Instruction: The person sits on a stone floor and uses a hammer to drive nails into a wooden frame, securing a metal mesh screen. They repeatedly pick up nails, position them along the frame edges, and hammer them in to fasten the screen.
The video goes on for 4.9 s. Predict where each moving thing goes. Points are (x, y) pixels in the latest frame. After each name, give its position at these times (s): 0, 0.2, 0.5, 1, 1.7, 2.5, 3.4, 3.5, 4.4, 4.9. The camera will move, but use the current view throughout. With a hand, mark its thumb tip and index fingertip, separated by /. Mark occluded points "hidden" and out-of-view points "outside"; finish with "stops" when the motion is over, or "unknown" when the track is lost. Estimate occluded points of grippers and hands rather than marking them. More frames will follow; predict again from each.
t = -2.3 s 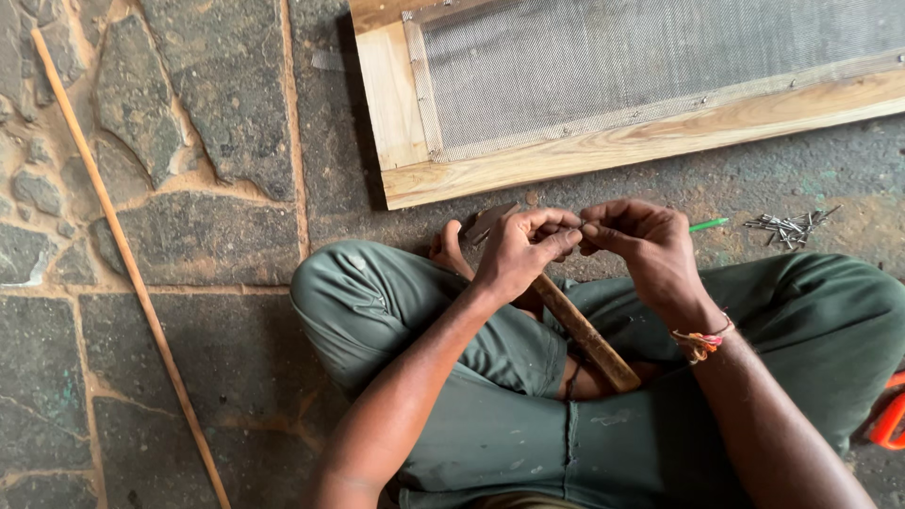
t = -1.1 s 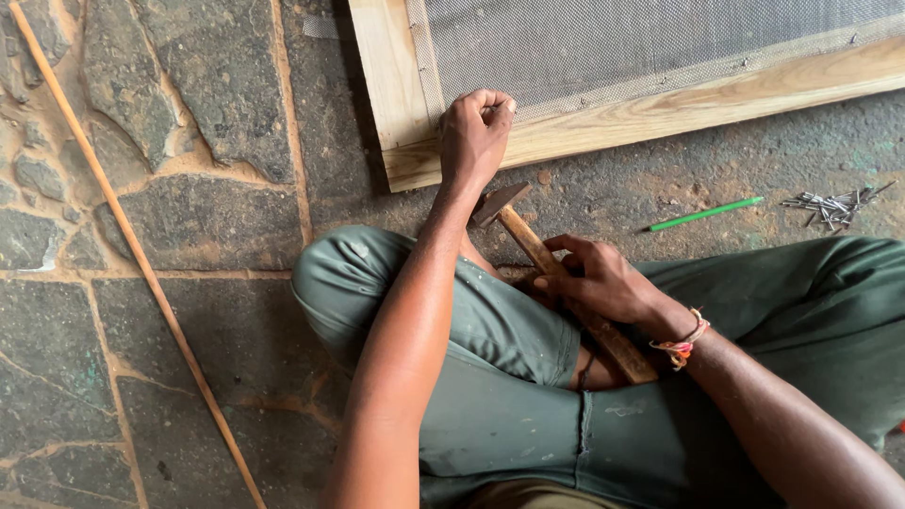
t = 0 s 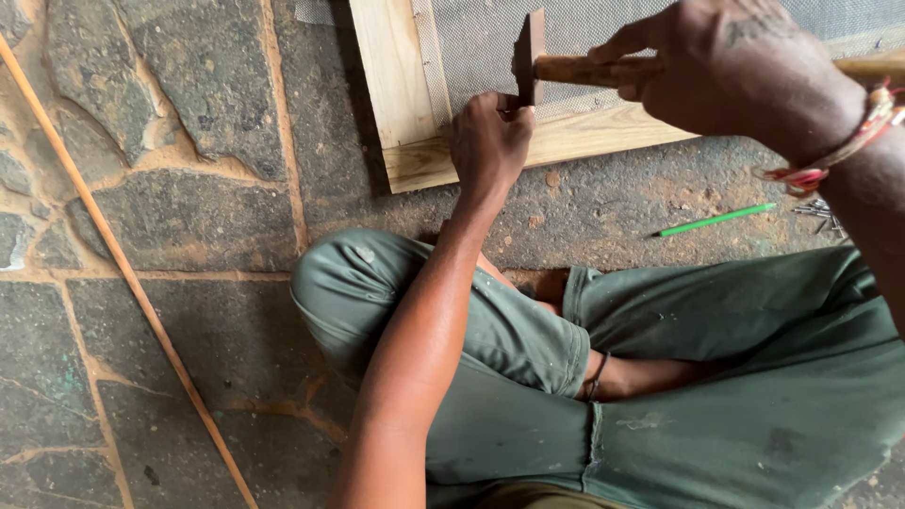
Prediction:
wooden-handled hammer: (693, 69) (688, 76) (674, 137) (664, 159) (650, 163) (606, 157) (612, 204) (623, 219) (609, 310) (609, 310)
small metal nail: hidden hidden hidden hidden hidden hidden hidden hidden (815, 216) (654, 199)
left hand: (523, 110)/(520, 112) (521, 110)/(518, 117) (523, 117)/(516, 120) (521, 124)/(519, 128) (389, 52)/(337, 63) (391, 59)/(343, 68) (400, 60)/(361, 76) (402, 60)/(365, 80) (434, 55)/(405, 55) (641, 195)/(646, 188)
right hand: (632, 74)/(609, 54) (628, 68)/(618, 46) (624, 126)/(597, 100) (625, 153)/(611, 124) (643, 150)/(621, 128) (614, 162)/(613, 123) (611, 201)/(588, 169) (614, 214)/(599, 181) (821, 218)/(816, 209) (675, 206)/(665, 206)

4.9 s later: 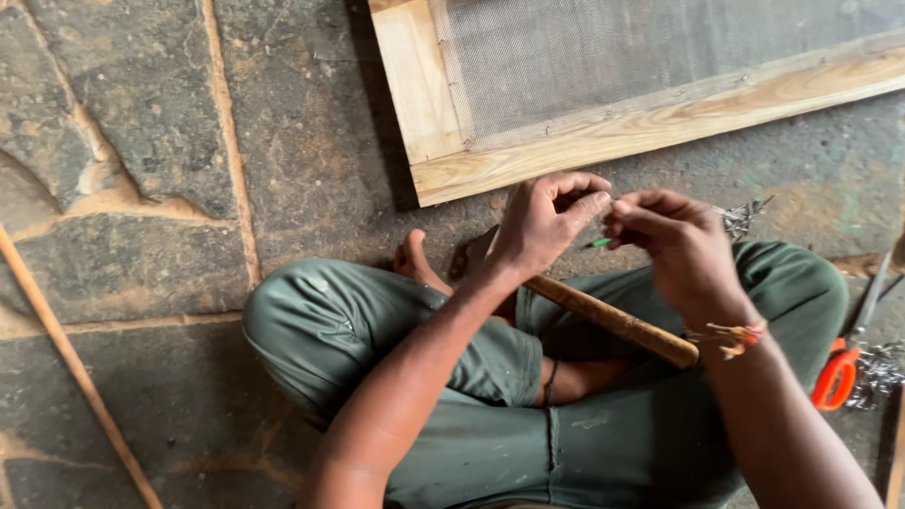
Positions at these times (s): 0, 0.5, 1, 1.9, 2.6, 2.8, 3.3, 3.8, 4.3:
wooden-handled hammer: (583, 304) (583, 304) (594, 300) (690, 99) (679, 93) (680, 116) (652, 160) (645, 164) (620, 170)
small metal nail: (611, 201) (607, 194) (569, 168) (513, 129) hidden hidden hidden hidden hidden
left hand: (600, 197)/(603, 191) (589, 192)/(592, 193) (517, 120)/(510, 128) (515, 130)/(509, 133) (510, 126)/(503, 142) (516, 130)/(507, 137) (519, 131)/(509, 129) (432, 67)/(370, 51) (435, 75)/(375, 64)
right hand: (629, 206)/(620, 207) (614, 197)/(600, 207) (534, 291)/(536, 262) (602, 94)/(593, 57) (594, 99)/(584, 66) (608, 108)/(577, 88) (596, 144)/(580, 114) (593, 139)/(584, 107) (577, 160)/(568, 120)

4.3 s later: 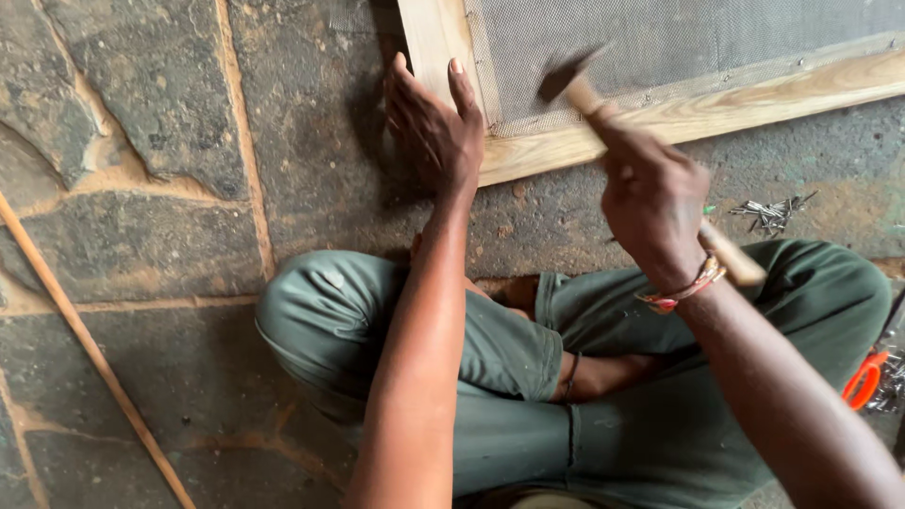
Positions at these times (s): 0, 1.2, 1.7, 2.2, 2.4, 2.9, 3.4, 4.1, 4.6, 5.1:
wooden-handled hammer: (651, 170) (645, 174) (648, 233) (614, 309) (594, 313) (586, 312) stops
wooden frame with mesh screen: (651, 54) (651, 54) (651, 54) (651, 54) (651, 54) (651, 54) outside outside outside outside
left hand: (454, 70)/(391, 59) (456, 72)/(401, 64) (458, 63)/(407, 55) (671, 112)/(679, 35) (667, 128)/(673, 54) (532, 151)/(502, 68) (458, 107)/(382, 94) (461, 133)/(387, 91) unknown
right hand: (602, 158)/(594, 117) (627, 162)/(609, 136) (603, 207)/(586, 182) (539, 283)/(562, 278) (527, 290)/(543, 289) (598, 271)/(591, 255) (866, 125)/outside outside unknown

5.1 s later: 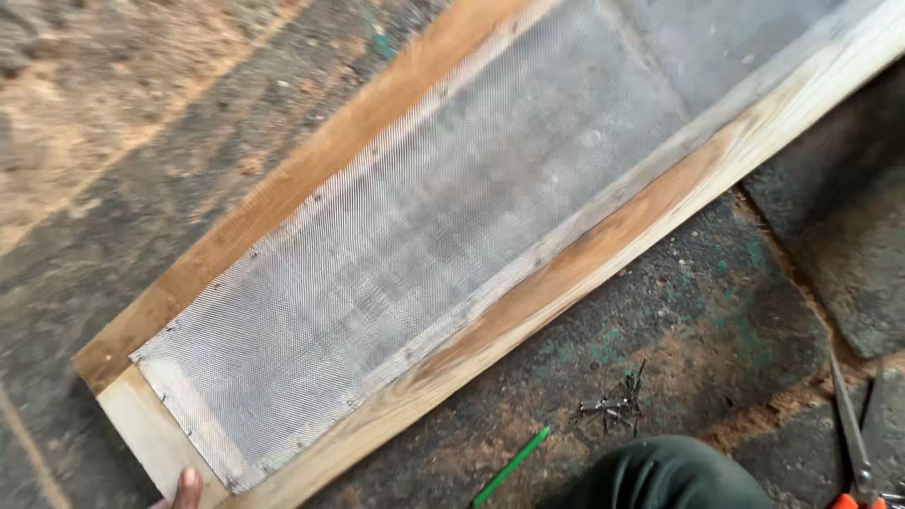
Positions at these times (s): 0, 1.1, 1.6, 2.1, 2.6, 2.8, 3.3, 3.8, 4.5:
wooden frame with mesh screen: (488, 205) (299, 463) outside outside outside outside (315, 475) (429, 347) (439, 504)
left hand: (197, 462)/(165, 480) outside outside outside outside outside (255, 345)/(194, 322) (307, 240)/(246, 235) (327, 435)/(252, 437)
right hand: (585, 254)/(624, 204) (346, 405)/(328, 330) (311, 458)/(286, 382) (278, 507)/(244, 428) outside/(237, 440) outside/(265, 456) (431, 459)/(412, 418) (408, 452)/(393, 437) (414, 440)/(442, 425)

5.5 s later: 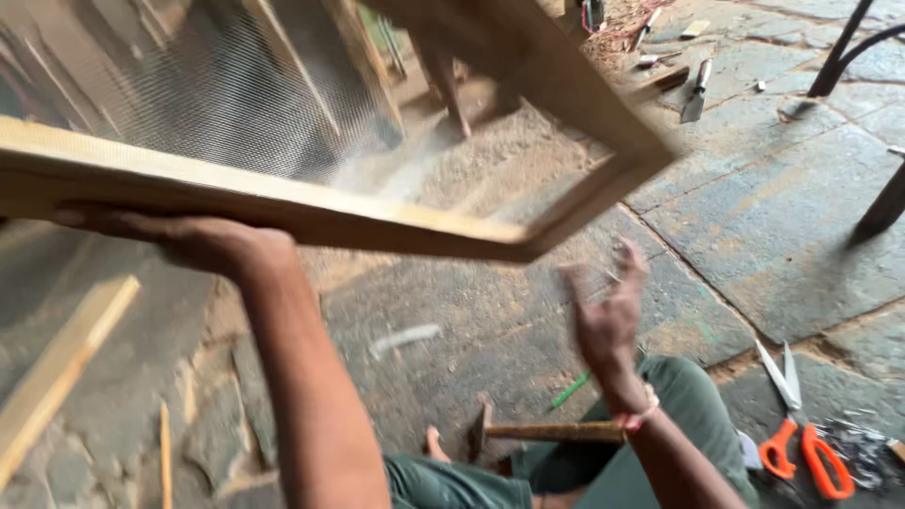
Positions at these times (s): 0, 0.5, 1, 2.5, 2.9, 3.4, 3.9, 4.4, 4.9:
wooden-handled hammer: (552, 431) (552, 431) (552, 431) (552, 431) (552, 431) (552, 431) (585, 413) (654, 334) (602, 272)
wooden frame with mesh screen: (297, 99) (433, 252) (472, 327) (452, 310) (457, 327) (426, 337) (416, 363) stops
small metal nail: hidden hidden hidden (586, 347) (550, 345) (526, 320) (529, 322) stops
left hand: (107, 227)/(78, 209) (336, 372)/(357, 345) (413, 413)/(439, 419) (579, 354)/(579, 346) (541, 340)/(545, 343) (527, 321)/(523, 315) (541, 315)/(541, 319) stops
right hand: (586, 250)/(624, 222) (619, 95)/(645, 84) unknown

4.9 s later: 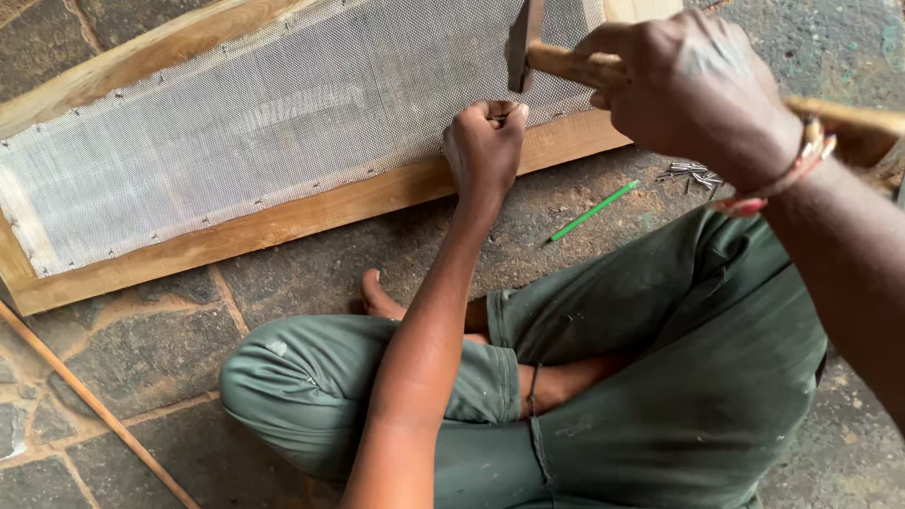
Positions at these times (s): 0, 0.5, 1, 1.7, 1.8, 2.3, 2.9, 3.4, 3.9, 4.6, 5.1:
wooden-handled hammer: (693, 93) (682, 115) (629, 174) (610, 205) (590, 203) (566, 162) (568, 148) (574, 142) (584, 145) (562, 169) (565, 202)
left hand: (520, 108)/(513, 112) (518, 118)/(520, 124) (517, 127)/(514, 127) (459, 133)/(452, 109) (443, 126)/(432, 99) (411, 90)/(378, 59) (418, 85)/(382, 55) (420, 83)/(386, 53) (422, 87)/(390, 57) (422, 90)/(389, 61) (419, 97)/(395, 70)
right hand: (612, 88)/(584, 56) (608, 100)/(593, 72) (592, 157)/(579, 119) (589, 205)/(591, 158) (574, 217)/(579, 152) (532, 144)/(528, 92) (532, 147)/(532, 112) (536, 138)/(522, 91) (557, 155)/(526, 102) (539, 186)/(519, 135) (554, 201)/(570, 149)

